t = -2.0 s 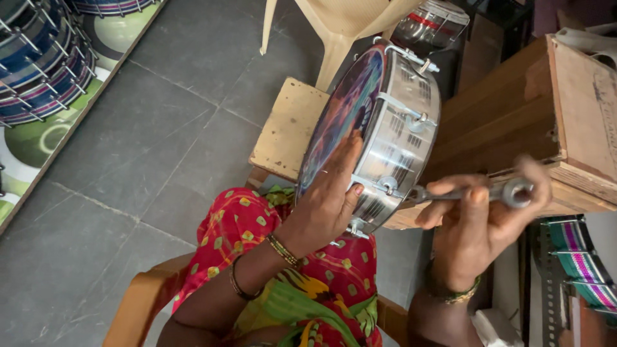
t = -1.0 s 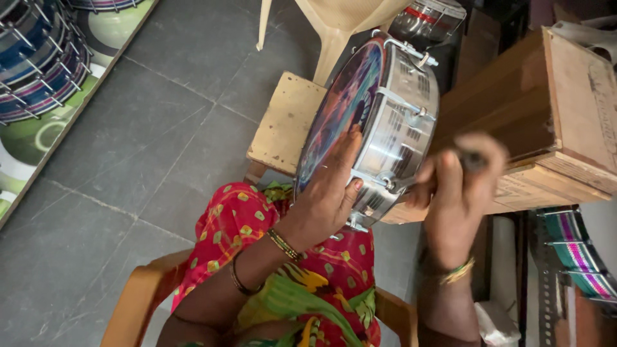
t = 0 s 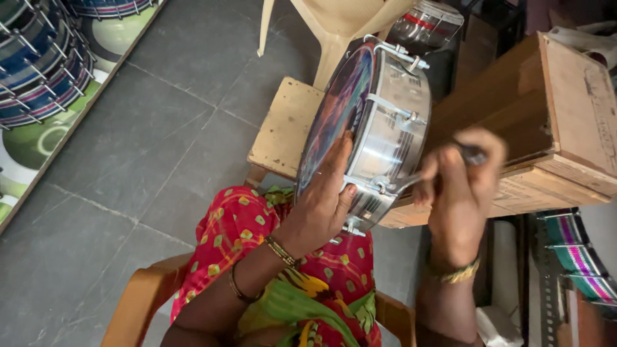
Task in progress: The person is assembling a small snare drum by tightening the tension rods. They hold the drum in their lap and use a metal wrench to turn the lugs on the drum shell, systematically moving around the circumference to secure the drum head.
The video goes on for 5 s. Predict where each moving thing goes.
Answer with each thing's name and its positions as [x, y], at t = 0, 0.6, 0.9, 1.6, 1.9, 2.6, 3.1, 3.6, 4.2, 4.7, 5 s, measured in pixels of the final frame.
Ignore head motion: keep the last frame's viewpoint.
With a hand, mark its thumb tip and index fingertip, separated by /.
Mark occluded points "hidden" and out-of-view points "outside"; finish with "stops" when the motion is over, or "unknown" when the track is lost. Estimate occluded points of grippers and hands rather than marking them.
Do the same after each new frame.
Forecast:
metal wrench: [436, 171] [425, 166] [426, 209] [452, 187] [407, 210] [409, 207] [439, 174] [436, 180] [414, 205] [464, 193] [419, 206]
right hand: [452, 150]/[461, 141] [434, 141]/[438, 128] [439, 214]/[452, 205] [456, 178]/[468, 166] [404, 215]/[414, 217] [413, 216]/[416, 211] [461, 152]/[471, 135] [443, 162]/[455, 147] [418, 212]/[424, 202] [490, 187]/[507, 175] [426, 207]/[434, 197]

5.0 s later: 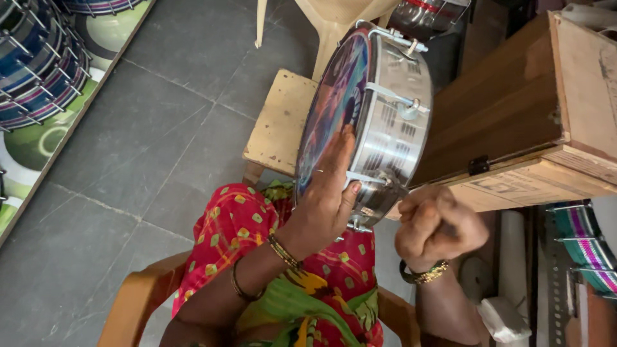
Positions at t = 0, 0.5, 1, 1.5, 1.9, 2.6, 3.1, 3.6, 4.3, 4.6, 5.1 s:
steel snare drum with colorful head: [365, 124] [366, 122] [367, 128] [366, 125] [365, 126] [369, 127] [371, 127] [369, 130] [363, 153] [362, 148] [364, 141]
metal wrench: [418, 202] [458, 199] [434, 172] [420, 205] [445, 178] [444, 202] [440, 176] [434, 168] [491, 210] [467, 200] [465, 166]
left hand: [357, 183]/[345, 133] [358, 183]/[347, 134] [357, 193]/[351, 145] [359, 189]/[349, 139] [359, 185]/[349, 136] [360, 194]/[356, 147] [365, 195]/[361, 148] [361, 192]/[347, 133] [372, 171]/[351, 116] [371, 175]/[353, 121] [373, 176]/[362, 134]
right hand: [426, 204]/[434, 193] [476, 199]/[489, 186] [450, 144]/[453, 130] [431, 204]/[446, 190] [467, 162]/[479, 148] [470, 197]/[490, 185] [454, 159]/[460, 150] [440, 146]/[447, 132] [511, 200]/[540, 180] [502, 196]/[534, 189] [474, 153]/[489, 149]

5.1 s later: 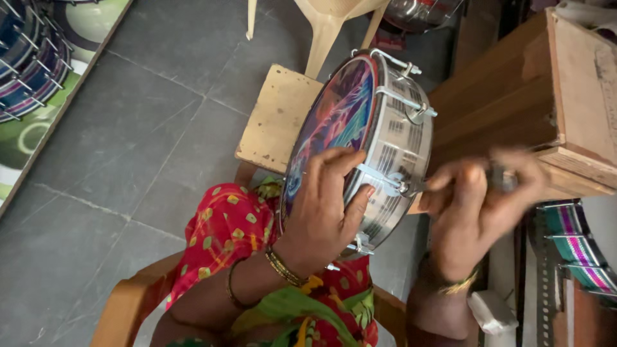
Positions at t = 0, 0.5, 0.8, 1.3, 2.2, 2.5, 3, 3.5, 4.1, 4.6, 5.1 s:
metal wrench: [461, 182] [442, 219] [449, 169] [432, 216] [448, 201] [438, 154] [447, 206] [458, 196] [445, 161] [452, 176] [461, 206]
right hand: [471, 169]/[487, 166] [461, 212]/[487, 209] [471, 139]/[477, 130] [452, 216]/[473, 216] [461, 181]/[476, 175] [459, 116]/[457, 109] [465, 189]/[467, 179] [489, 184]/[492, 175] [469, 126]/[466, 119] [471, 155]/[478, 144] [484, 193]/[500, 181]

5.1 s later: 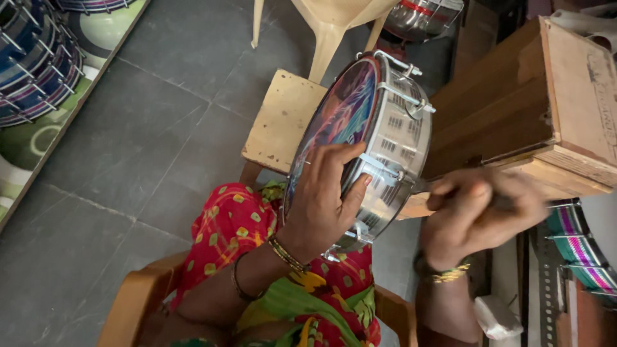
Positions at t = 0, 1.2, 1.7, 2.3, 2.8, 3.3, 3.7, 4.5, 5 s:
steel snare drum with colorful head: [358, 153] [375, 158] [359, 165] [376, 164] [381, 158] [378, 162] [374, 167] [377, 166] [385, 179]
metal wrench: [461, 194] [443, 177] [443, 177] [444, 178] [439, 214] [463, 175] [440, 218] [463, 201] [476, 185]
left hand: [367, 181]/[358, 143] [365, 184]/[355, 152] [335, 201]/[320, 174] [372, 200]/[358, 167] [380, 201]/[371, 165] [379, 203]/[371, 167] [377, 206]/[368, 173] [376, 207]/[369, 174] [426, 140]/[409, 81]
right hand: [482, 181]/[497, 169] [457, 158]/[466, 151] unknown

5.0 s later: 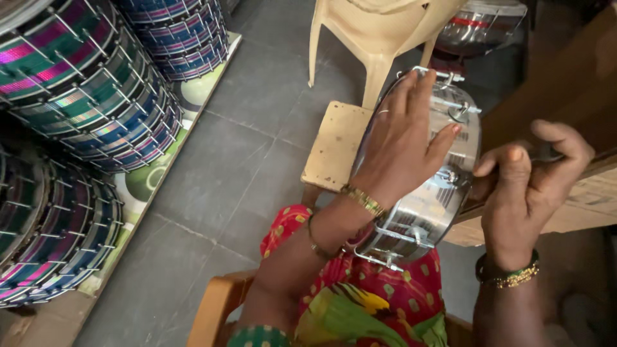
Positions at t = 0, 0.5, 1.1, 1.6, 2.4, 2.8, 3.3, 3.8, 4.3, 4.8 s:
steel snare drum with colorful head: [416, 169] [408, 169] [390, 177] [381, 190] [414, 158] [412, 146] [402, 148] stops
metal wrench: [511, 164] [515, 184] hidden hidden hidden hidden [556, 167] [490, 184] [480, 150] [464, 197]
left hand: [452, 128]/[426, 78] [418, 138]/[419, 99] [381, 139]/[372, 102] [344, 168]/[333, 131] [373, 180]/[354, 156] [378, 172]/[361, 144] [381, 173]/[373, 135] [389, 187]/[382, 150] [385, 195]/[380, 159] [387, 198]/[381, 161]
right hand: [522, 149]/[544, 139] [542, 168]/[541, 157] [409, 192]/[391, 187] [406, 180]/[393, 180] [427, 149]/[420, 152] [456, 144]/[450, 145] [604, 168]/[557, 168] [511, 188]/[527, 170] [500, 126]/[499, 129] [476, 185]/[481, 178]

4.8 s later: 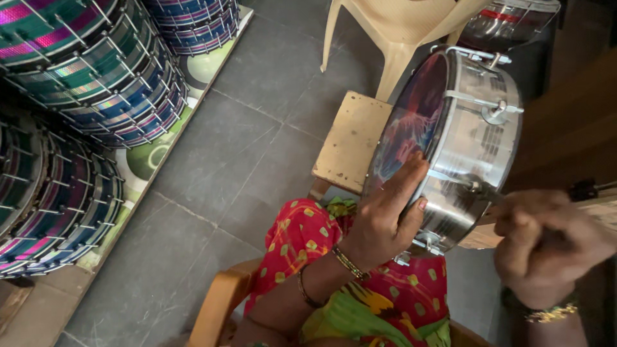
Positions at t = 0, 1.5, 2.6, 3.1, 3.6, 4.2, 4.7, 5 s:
steel snare drum with colorful head: [443, 151] [443, 147] [448, 142] [452, 144] [453, 142] [452, 142] [452, 146] [456, 145]
metal wrench: [516, 207] [519, 206] [549, 190] [547, 184] [514, 208] [536, 155] [534, 209] [558, 191]
left hand: [421, 200]/[420, 161] [421, 196]/[421, 158] [428, 199]/[431, 162] [429, 203]/[431, 167] [427, 193]/[428, 156] [430, 191]/[431, 152] [429, 196]/[430, 159] [433, 198]/[435, 160]
right hand: [533, 196]/[537, 188] [532, 225]/[545, 212] [559, 171]/[559, 169] [556, 160]/[558, 148] [540, 202]/[556, 186] [545, 125]/[560, 103] [542, 210]/[588, 195] [556, 182]/[591, 153]

